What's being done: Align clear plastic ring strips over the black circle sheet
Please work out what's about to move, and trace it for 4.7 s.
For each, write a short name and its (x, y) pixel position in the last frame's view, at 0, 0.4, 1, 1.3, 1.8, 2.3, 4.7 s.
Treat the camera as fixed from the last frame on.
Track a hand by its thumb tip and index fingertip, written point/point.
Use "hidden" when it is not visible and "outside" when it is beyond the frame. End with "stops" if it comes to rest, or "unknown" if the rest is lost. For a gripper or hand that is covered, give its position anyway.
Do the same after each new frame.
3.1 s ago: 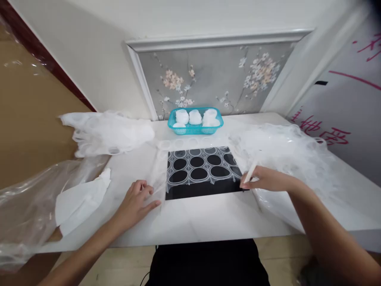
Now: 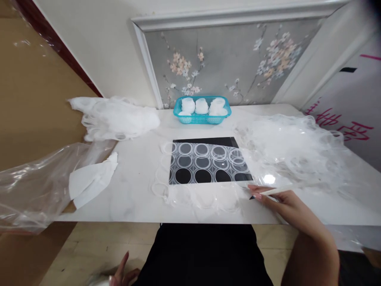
white tweezers with black tip: (269, 192) (266, 152) (236, 125) (227, 116) (221, 113) hidden hidden
clear plastic ring sheet: (201, 175) (202, 174) (199, 162) (194, 153) stops
bunch of translucent rings: hidden hidden hidden hidden (202, 122) (199, 125) (205, 135)
right hand: (257, 196)/(250, 196) (245, 163)/(242, 166) (233, 137)/(236, 140) (218, 120)/(216, 123) (207, 108)/(201, 109) (204, 120)/(203, 111) (191, 146)/(222, 80)

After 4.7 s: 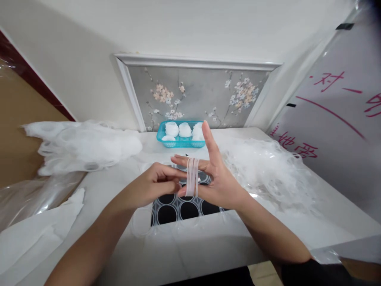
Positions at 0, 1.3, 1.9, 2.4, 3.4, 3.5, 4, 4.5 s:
bunch of translucent rings: (192, 177) (190, 187) (186, 181) (186, 180) (194, 181) (194, 181) (186, 170) (182, 179)
left hand: (186, 189)/(190, 193) (184, 194)/(193, 197) (191, 195)/(193, 200) (190, 192)/(185, 205) (192, 202)/(170, 214) (193, 200)/(169, 211) (182, 181)/(189, 171) (180, 193)/(193, 182)
right hand: (177, 193)/(204, 125) (181, 208)/(177, 160) (194, 202)/(194, 135) (183, 194)/(189, 140) (199, 158)/(198, 134) (200, 158)/(198, 134) (192, 186)/(193, 140) (187, 197)/(187, 142)

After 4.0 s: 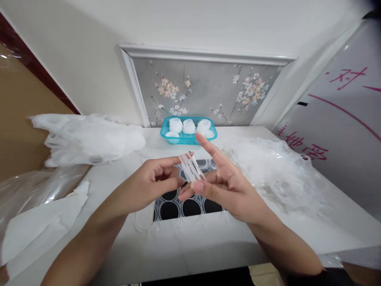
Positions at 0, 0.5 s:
bunch of translucent rings: (191, 168) (188, 177)
left hand: (187, 179)/(193, 169) (186, 192)/(199, 181)
right hand: (199, 185)/(200, 137) (192, 196)/(194, 139)

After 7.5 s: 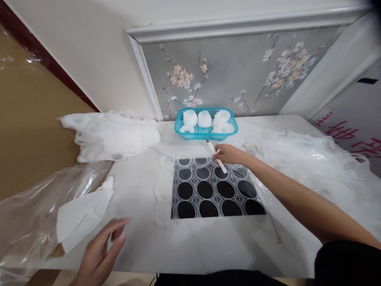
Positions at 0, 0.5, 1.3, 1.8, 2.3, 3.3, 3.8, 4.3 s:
white tweezers with black tip: (217, 157) (241, 165) (230, 140) (187, 163) (179, 165) (200, 153) (236, 134) (198, 167)
clear plastic ring sheet: (207, 189) (205, 188) (204, 183) (202, 188) (202, 188) (199, 186) (197, 184) (203, 184)
clear plastic film disc: hidden hidden hidden hidden (165, 188) (175, 156) (200, 140) hidden
left hand: (133, 226)/(138, 213) (166, 168)/(164, 167) (166, 143)/(163, 140) (167, 192)/(166, 184) (170, 197)/(167, 185) (170, 192)/(167, 185) (164, 186)/(151, 201) (185, 197)/(181, 183)
right hand: (214, 157)/(213, 157) (238, 168)/(238, 162) (228, 147)/(225, 140) (171, 158)/(169, 170) (167, 176)/(170, 180) (184, 151)/(183, 152) (210, 139)/(208, 140) (185, 177)/(185, 179)

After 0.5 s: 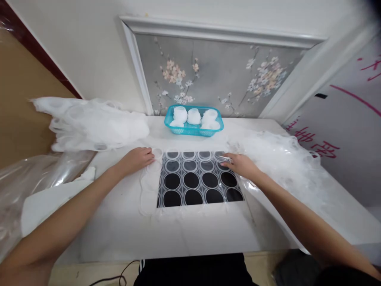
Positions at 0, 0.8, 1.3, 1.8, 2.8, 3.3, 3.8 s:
white tweezers with black tip: (225, 159) (217, 134) (175, 154) (168, 156) (189, 144) (221, 126) (186, 158)
clear plastic ring sheet: (192, 180) (190, 175) (188, 179) (188, 179) (186, 177) (184, 174) (190, 175)
clear plastic film disc: hidden hidden hidden (152, 178) (164, 147) (189, 132) hidden
left hand: (154, 159)/(152, 159) (155, 136)/(153, 133) (154, 183)/(153, 176) (156, 187)/(155, 176) (157, 183)/(154, 177) (152, 176)/(137, 191) (172, 187)/(168, 174)
right hand: (222, 161)/(223, 156) (214, 141)/(212, 135) (160, 148)/(157, 160) (155, 167)/(158, 171) (173, 142)/(172, 144) (198, 131)/(196, 133) (173, 168)/(173, 170)

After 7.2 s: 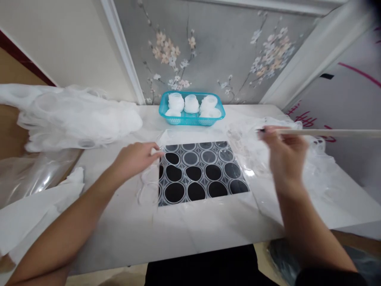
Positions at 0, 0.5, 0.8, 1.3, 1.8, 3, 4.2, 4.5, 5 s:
white tweezers with black tip: (318, 132) (259, 135) (216, 151) (211, 152) (211, 155) (232, 153) (254, 131) (254, 154) (232, 163)
left hand: (163, 152)/(158, 151) (155, 135)/(154, 136) (165, 137)/(163, 130) (184, 175)/(186, 168) (185, 176)/(186, 168) (209, 179)/(204, 165) (216, 180)/(202, 171) (229, 177)/(222, 162) (229, 182)/(221, 164)
right hand: (264, 132)/(263, 131) (233, 143)/(232, 148) (197, 151)/(195, 151) (194, 160)/(192, 163) (194, 161)/(191, 163) (214, 158)/(211, 159) (237, 135)/(230, 135) (233, 157)/(228, 158) (232, 155)/(226, 153)

